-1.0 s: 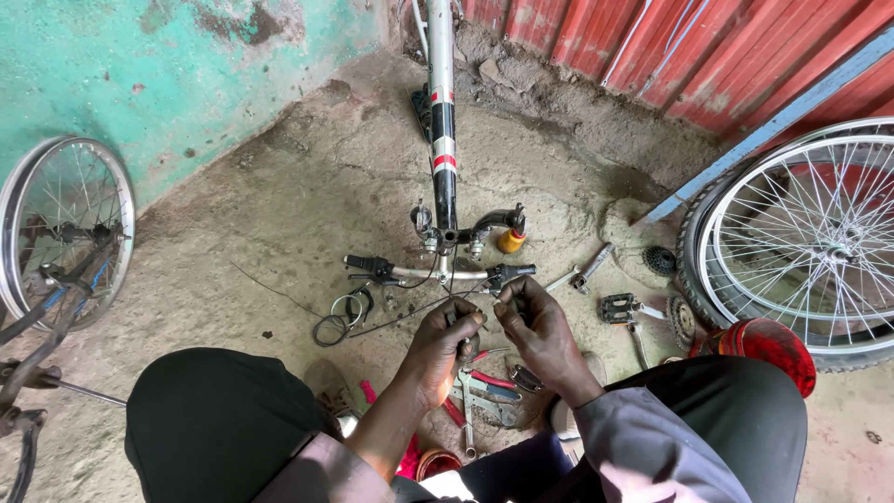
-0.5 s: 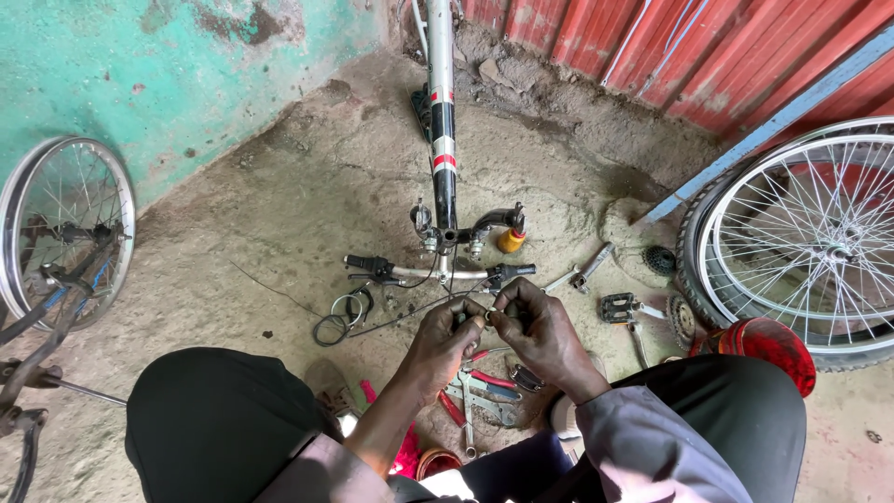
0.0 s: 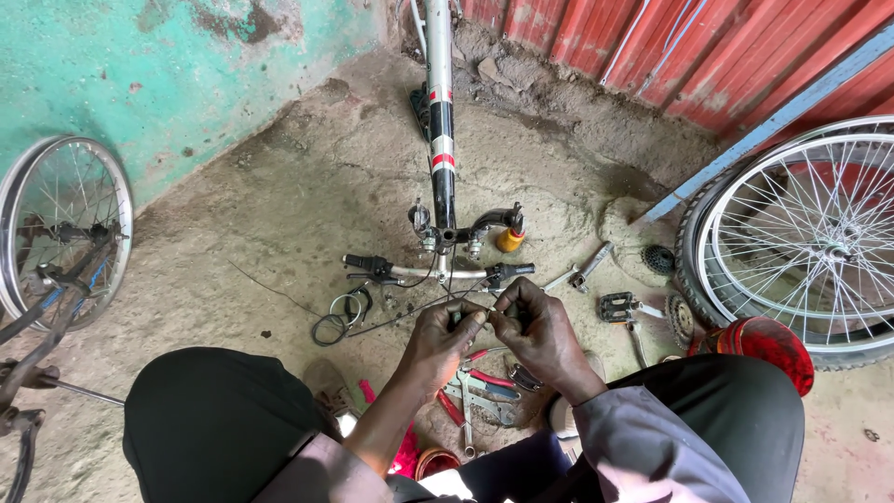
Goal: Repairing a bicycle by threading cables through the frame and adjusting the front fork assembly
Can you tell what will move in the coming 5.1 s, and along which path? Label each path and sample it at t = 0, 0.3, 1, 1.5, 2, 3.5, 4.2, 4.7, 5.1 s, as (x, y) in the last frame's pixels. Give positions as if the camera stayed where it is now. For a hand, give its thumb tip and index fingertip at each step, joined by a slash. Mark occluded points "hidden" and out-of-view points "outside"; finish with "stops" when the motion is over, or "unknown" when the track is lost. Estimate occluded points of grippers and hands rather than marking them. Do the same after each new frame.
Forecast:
small black shifter part: (458, 324) (454, 323) (453, 322) (455, 317) (453, 318) (461, 315) (447, 294) (441, 285) (444, 277)
thin steel bicycle cable: (487, 310) (486, 309) (483, 310) (485, 312) (486, 307) (484, 287) (496, 253) (487, 251) (491, 233)
left hand: (479, 319)/(485, 329) (480, 316)/(484, 324) (477, 312)/(480, 320) (477, 317)/(479, 321) (479, 309)/(481, 319) (457, 317)/(464, 291) (452, 290)/(451, 267) (446, 265)/(445, 266) (450, 259)/(451, 254)
right hand: (492, 321)/(495, 316) (491, 320)/(495, 314) (489, 322)/(491, 315) (486, 326)/(490, 312) (491, 319)/(487, 305) (496, 302)/(499, 291) (520, 252)/(516, 243) (503, 240)/(503, 238) (504, 221)/(506, 221)

